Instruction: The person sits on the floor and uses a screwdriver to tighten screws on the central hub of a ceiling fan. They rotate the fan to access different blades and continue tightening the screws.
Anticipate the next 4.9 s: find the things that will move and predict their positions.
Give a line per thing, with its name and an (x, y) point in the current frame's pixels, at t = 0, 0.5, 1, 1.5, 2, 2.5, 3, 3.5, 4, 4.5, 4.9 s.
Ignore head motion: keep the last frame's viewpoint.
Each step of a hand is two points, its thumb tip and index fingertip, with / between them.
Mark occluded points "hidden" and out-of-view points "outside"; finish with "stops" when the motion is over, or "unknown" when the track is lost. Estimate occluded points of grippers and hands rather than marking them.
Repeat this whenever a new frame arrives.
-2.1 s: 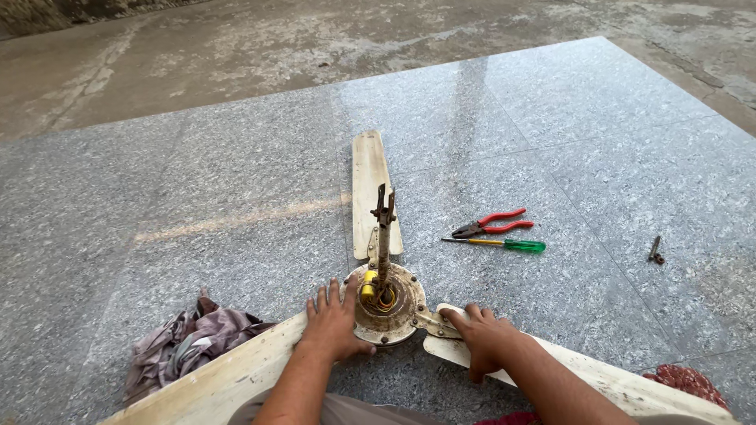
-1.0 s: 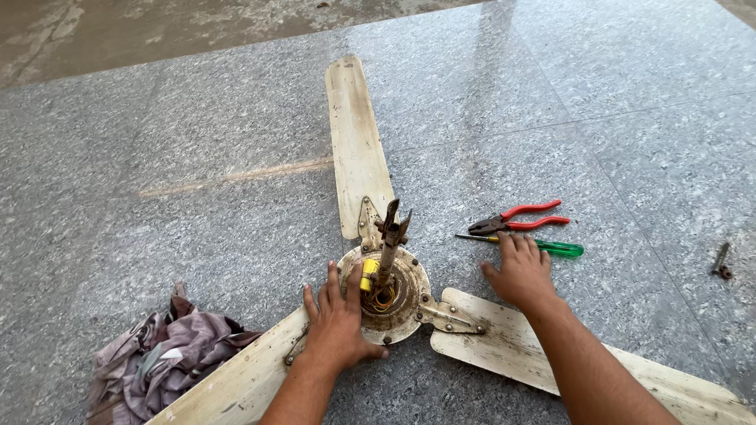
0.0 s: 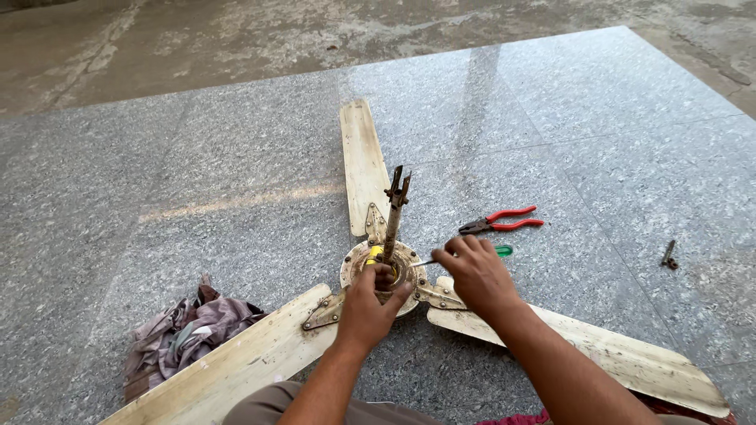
green-handled screwdriver: (464, 257) (444, 239) (445, 240) (470, 234) (473, 242) (464, 249) (456, 253) (452, 258) (446, 259) (433, 268) (442, 275)
left hand: (409, 285)/(387, 272) (388, 260)/(396, 253) (388, 264)/(397, 259) (394, 266)/(371, 246) (402, 321)/(369, 246) (404, 320)/(369, 248) (403, 325)/(371, 248) (404, 330)/(375, 249) (407, 331)/(355, 254) stops
right hand: (454, 258)/(436, 255) (411, 258)/(411, 246) (461, 243)/(470, 234) (484, 224)/(479, 223) (472, 234)/(478, 235) (461, 233)/(469, 235) (452, 242)/(463, 243) (443, 257)/(468, 219) (456, 250)/(454, 247) (449, 258)/(435, 275) (472, 246)/(471, 269)

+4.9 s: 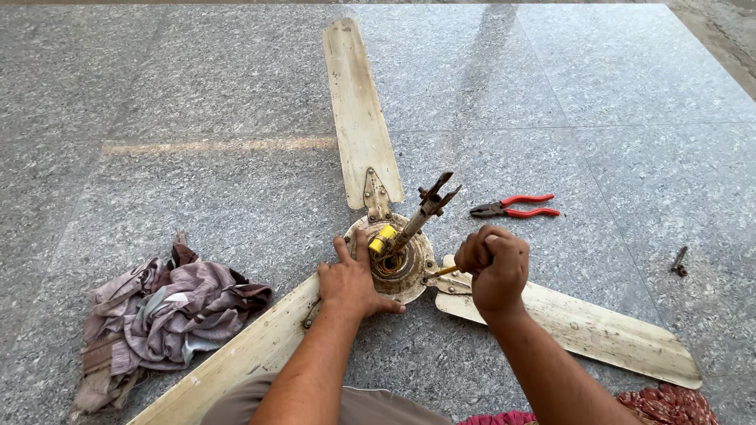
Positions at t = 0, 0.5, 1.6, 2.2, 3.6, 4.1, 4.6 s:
green-handled screwdriver: (463, 267) (461, 267) (453, 269) (468, 255) (471, 258) (468, 250) (489, 230)
right hand: (495, 236)/(491, 260) (482, 243)/(486, 268) (490, 246)/(482, 272) (496, 204)/(507, 246) (480, 236)/(478, 246) (470, 247)/(472, 240) (507, 216)/(511, 212)

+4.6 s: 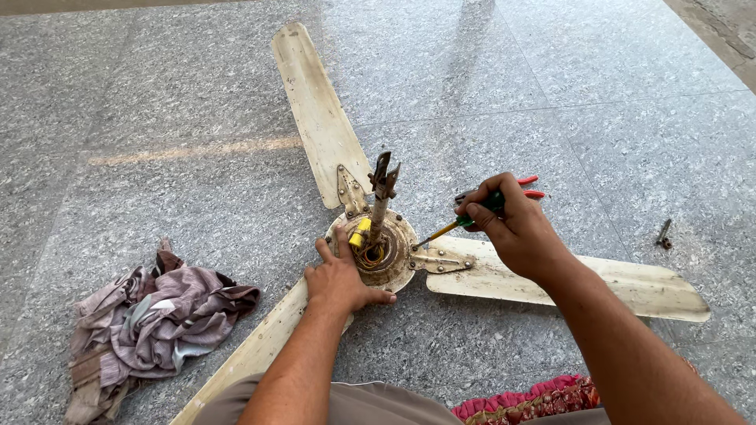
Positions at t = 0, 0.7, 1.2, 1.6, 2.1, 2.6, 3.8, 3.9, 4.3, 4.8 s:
green-handled screwdriver: (459, 221) (439, 228) (436, 217) (440, 222) (440, 227) (444, 229) (450, 223) (457, 222) (469, 225) (466, 223)
left hand: (393, 299)/(333, 229) (393, 303)/(336, 227) (392, 303)/(337, 226) (392, 299)/(336, 226) (393, 299)/(338, 225) (393, 301)/(337, 226) (394, 301)/(338, 225) (394, 300)/(338, 224) (393, 299)/(339, 225) (411, 255)/(395, 255)
right hand: (475, 206)/(479, 201) (432, 213)/(426, 219) (452, 192)/(445, 214) (468, 184)/(469, 215) (450, 204)/(441, 232) (476, 193)/(470, 222) (463, 189)/(460, 201) (475, 188)/(473, 201) (513, 197)/(501, 206) (521, 201)/(511, 206)

